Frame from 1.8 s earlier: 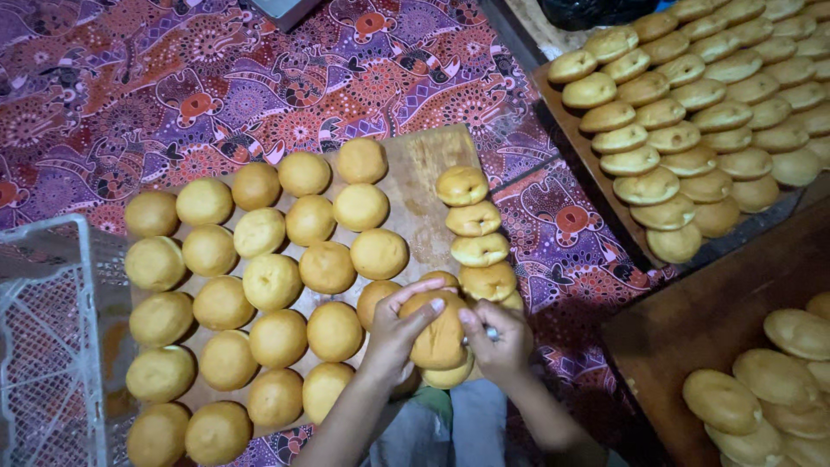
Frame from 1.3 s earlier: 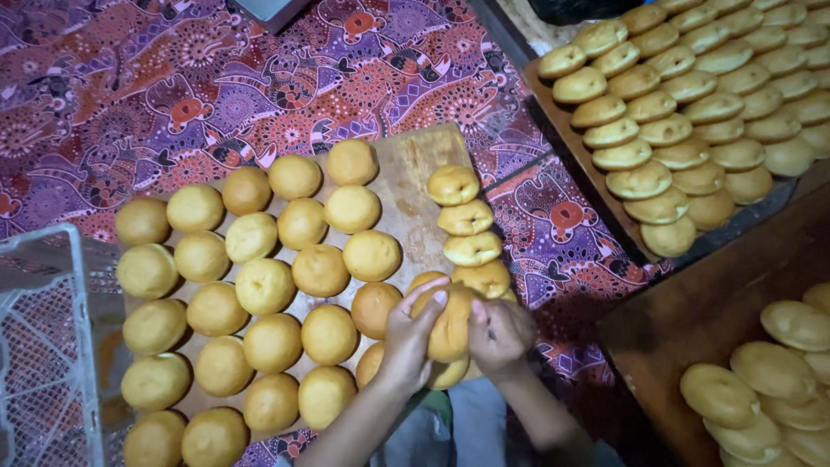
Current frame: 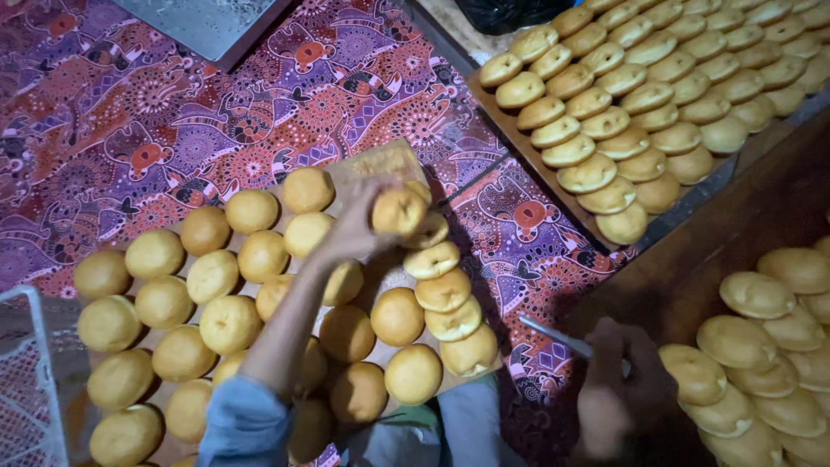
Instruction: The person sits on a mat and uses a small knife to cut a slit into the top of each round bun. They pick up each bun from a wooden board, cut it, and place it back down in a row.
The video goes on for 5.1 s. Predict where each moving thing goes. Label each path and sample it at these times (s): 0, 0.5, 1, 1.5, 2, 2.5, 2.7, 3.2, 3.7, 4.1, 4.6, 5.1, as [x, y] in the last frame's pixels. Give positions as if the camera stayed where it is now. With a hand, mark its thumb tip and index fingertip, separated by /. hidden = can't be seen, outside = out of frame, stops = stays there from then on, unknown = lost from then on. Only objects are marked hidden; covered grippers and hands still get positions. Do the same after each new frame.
small metal knife: [568, 341] [545, 354] [505, 372] [477, 394] [446, 410] [445, 406] [452, 402] [464, 385] [469, 405] [474, 407] [524, 417] [533, 433]
round golden bun: [398, 211] [396, 170] [391, 174] stops
round pale yellow bun: [412, 374] [412, 374] [419, 369] [406, 369] [388, 398] [410, 419] [425, 401] [438, 404] [430, 424] [430, 421] [429, 399] [420, 369]
left hand: [394, 235]/[396, 184] [383, 184]/[394, 149] [416, 356]/[393, 349] [408, 362]/[392, 332] [386, 369]/[386, 347] [408, 370]/[420, 365] [403, 367]/[415, 360] [421, 372]/[431, 362] [414, 384]/[426, 372] [433, 408]/[426, 367] [430, 419]/[436, 359] [406, 386]/[431, 347]
right hand: [605, 324]/[594, 332] [568, 333]/[568, 341] [518, 376]/[511, 374] [485, 406]/[485, 396] [460, 412]/[469, 422] [433, 399]/[441, 408] [460, 388]/[463, 393] [466, 370]/[463, 378] [448, 387]/[447, 398] [460, 380]/[459, 387] [560, 404]/[543, 414] [569, 422]/[552, 432]

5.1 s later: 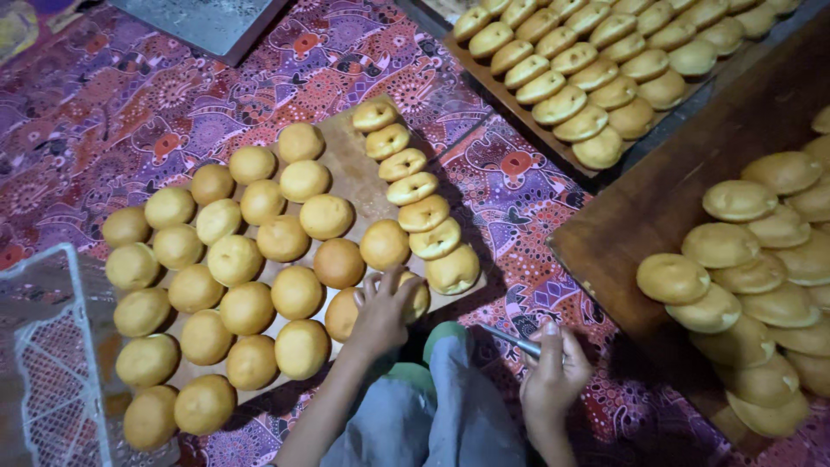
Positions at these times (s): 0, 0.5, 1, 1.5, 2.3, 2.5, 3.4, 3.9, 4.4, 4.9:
small metal knife: [519, 342] [463, 340] [463, 344] [438, 328] [434, 330] [455, 328] [507, 337] [473, 314] [444, 318] [441, 346]
round golden bun: [384, 244] [384, 244] [384, 244] [384, 244] [384, 244] [384, 244] [384, 244] [376, 283] [372, 329] [399, 358]
left hand: [400, 320]/[422, 281] [406, 322]/[410, 266] [408, 338]/[421, 282] [410, 340]/[423, 284] [414, 339]/[423, 284] [414, 334]/[420, 280] [411, 280]/[382, 244] [378, 286]/[362, 261] [368, 322]/[367, 292] [415, 359]/[416, 322]
right hand: [552, 328]/[537, 340] [463, 343]/[468, 333] [461, 353]/[464, 344] [442, 336]/[439, 328] [431, 332]/[428, 319] [448, 331]/[453, 321] [512, 353]/[525, 348] [495, 320]/[484, 317] [461, 310]/[457, 318] [429, 334]/[439, 338]

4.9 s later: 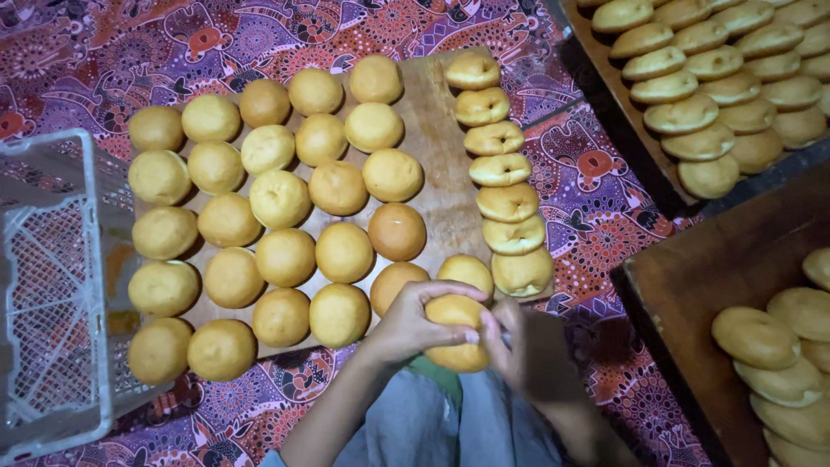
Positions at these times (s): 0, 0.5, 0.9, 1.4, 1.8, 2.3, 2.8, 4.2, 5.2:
small metal knife: [502, 330] [500, 325] [504, 321] [502, 311] [506, 313] [508, 324] [493, 348] [477, 311] [575, 344]
round golden bun: [458, 332] [465, 323] [462, 328] [461, 321] [461, 311] [424, 301] [433, 316] [447, 301] [472, 260]
left hand: [474, 336]/[480, 297] [475, 314]/[480, 289] [473, 297]/[478, 289] [459, 281]/[472, 278] [452, 275]/[467, 272] [404, 258]/[426, 258] [427, 272]/[443, 274] [435, 264]/[450, 263] [471, 296]/[473, 236]
right hand: [491, 314]/[501, 321] [507, 310]/[513, 322] [489, 300]/[491, 319] [484, 290]/[487, 310] [496, 279]/[496, 294] [515, 331]/[522, 324] [498, 368]/[499, 358] [458, 311]/[479, 299] [598, 346]/[600, 349]

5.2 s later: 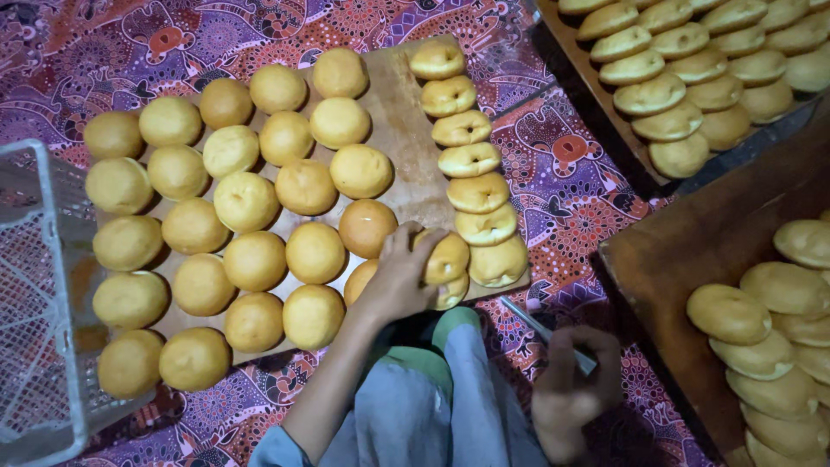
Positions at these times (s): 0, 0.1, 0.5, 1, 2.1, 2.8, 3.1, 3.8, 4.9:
small metal knife: [545, 333] [545, 333] [545, 333] [545, 337] [471, 320] [467, 312] [490, 291] [471, 304] [465, 314]
round orange-brown bun: [368, 228] [368, 228] [368, 228] [368, 228] [377, 230] [390, 272] [413, 268] [403, 283] [415, 293]
left hand: [444, 291]/[442, 231] [440, 280]/[443, 225] [449, 281]/[436, 232] [458, 279]/[452, 228] [376, 214]/[360, 201] [343, 244]/[365, 232] [416, 295]/[386, 231] [387, 269]/[386, 241] [407, 274]/[413, 255]
right hand: [566, 335]/[568, 337] [566, 332]/[566, 338] [566, 333]/[569, 337] [566, 337]/[569, 339] [474, 321]/[491, 329] [499, 309]/[488, 313] [513, 292]/[509, 296] [485, 310]/[485, 305] [489, 298]/[486, 308]

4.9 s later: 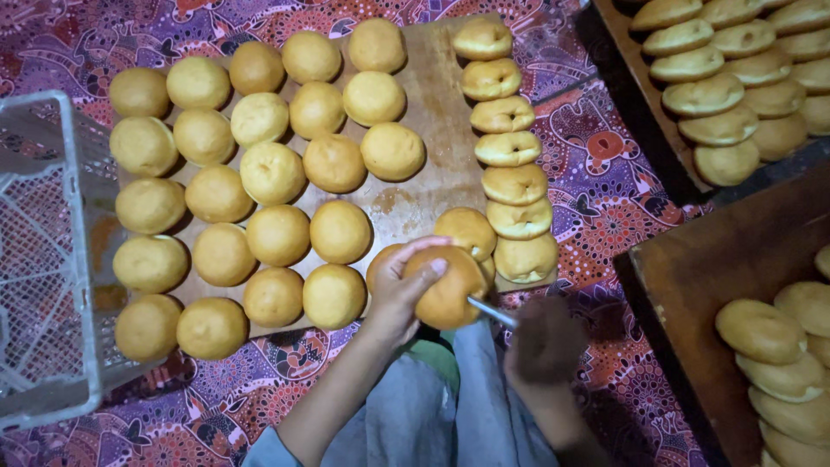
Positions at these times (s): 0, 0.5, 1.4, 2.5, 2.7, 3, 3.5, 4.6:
small metal knife: [498, 315] [509, 314] [507, 311] [509, 300] [511, 314] [514, 347] [514, 351] [504, 324]
round orange-brown bun: [444, 287] [463, 299] [460, 309] [461, 293] [449, 287] [442, 307] [438, 308] [438, 299]
left hand: [443, 268]/[449, 249] [462, 273]/[468, 257] [467, 278]/[474, 267] [460, 268]/[462, 251] [432, 256]/[442, 243] [430, 270]/[452, 262] [424, 272]/[444, 263] [428, 283]/[435, 268]
right hand: [525, 302]/[520, 311] [535, 304]/[528, 307] [501, 285]/[495, 301] [529, 282]/[523, 296] [544, 308]/[540, 319] [551, 343]/[560, 351] [517, 359]/[536, 349] [509, 319]/[512, 322]

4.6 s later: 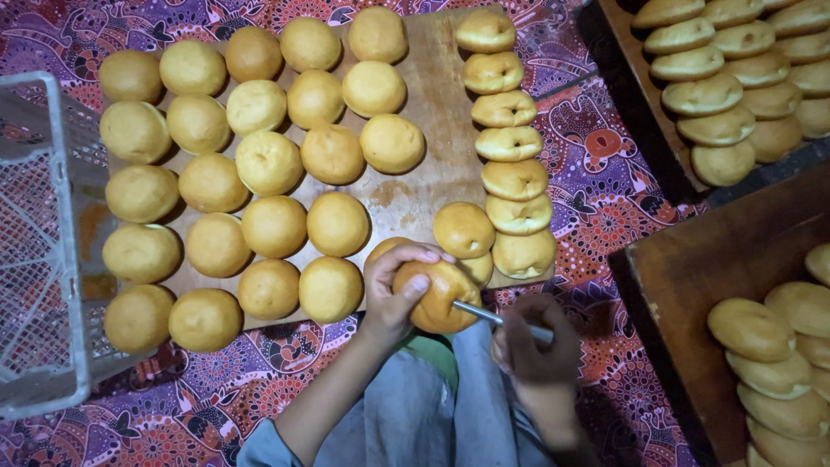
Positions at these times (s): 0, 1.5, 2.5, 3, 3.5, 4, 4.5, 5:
small metal knife: [503, 320] [526, 387] hidden hidden hidden [710, 228] [692, 228] [536, 173]
round orange-brown bun: [437, 296] outside [428, 344] [377, 284] [408, 346] [496, 193] [502, 184] [501, 187]
round orange-brown bun: [384, 256] [384, 256] [384, 256] [384, 256] [384, 256] [384, 256] [384, 256] [427, 246]
left hand: [428, 280]/[435, 263] [463, 411]/[446, 322] [460, 274]/[462, 159] [448, 261]/[418, 164] [461, 272]/[467, 206] [458, 209]/[488, 157] [473, 196]/[481, 147] [431, 254]/[414, 201]
right hand: [509, 316]/[511, 319] [555, 374]/[558, 380] [476, 250]/[515, 228] [466, 195]/[497, 202] [427, 199]/[448, 209] [799, 187]/[768, 199] [753, 173]/[737, 200] [530, 184]/[563, 173]

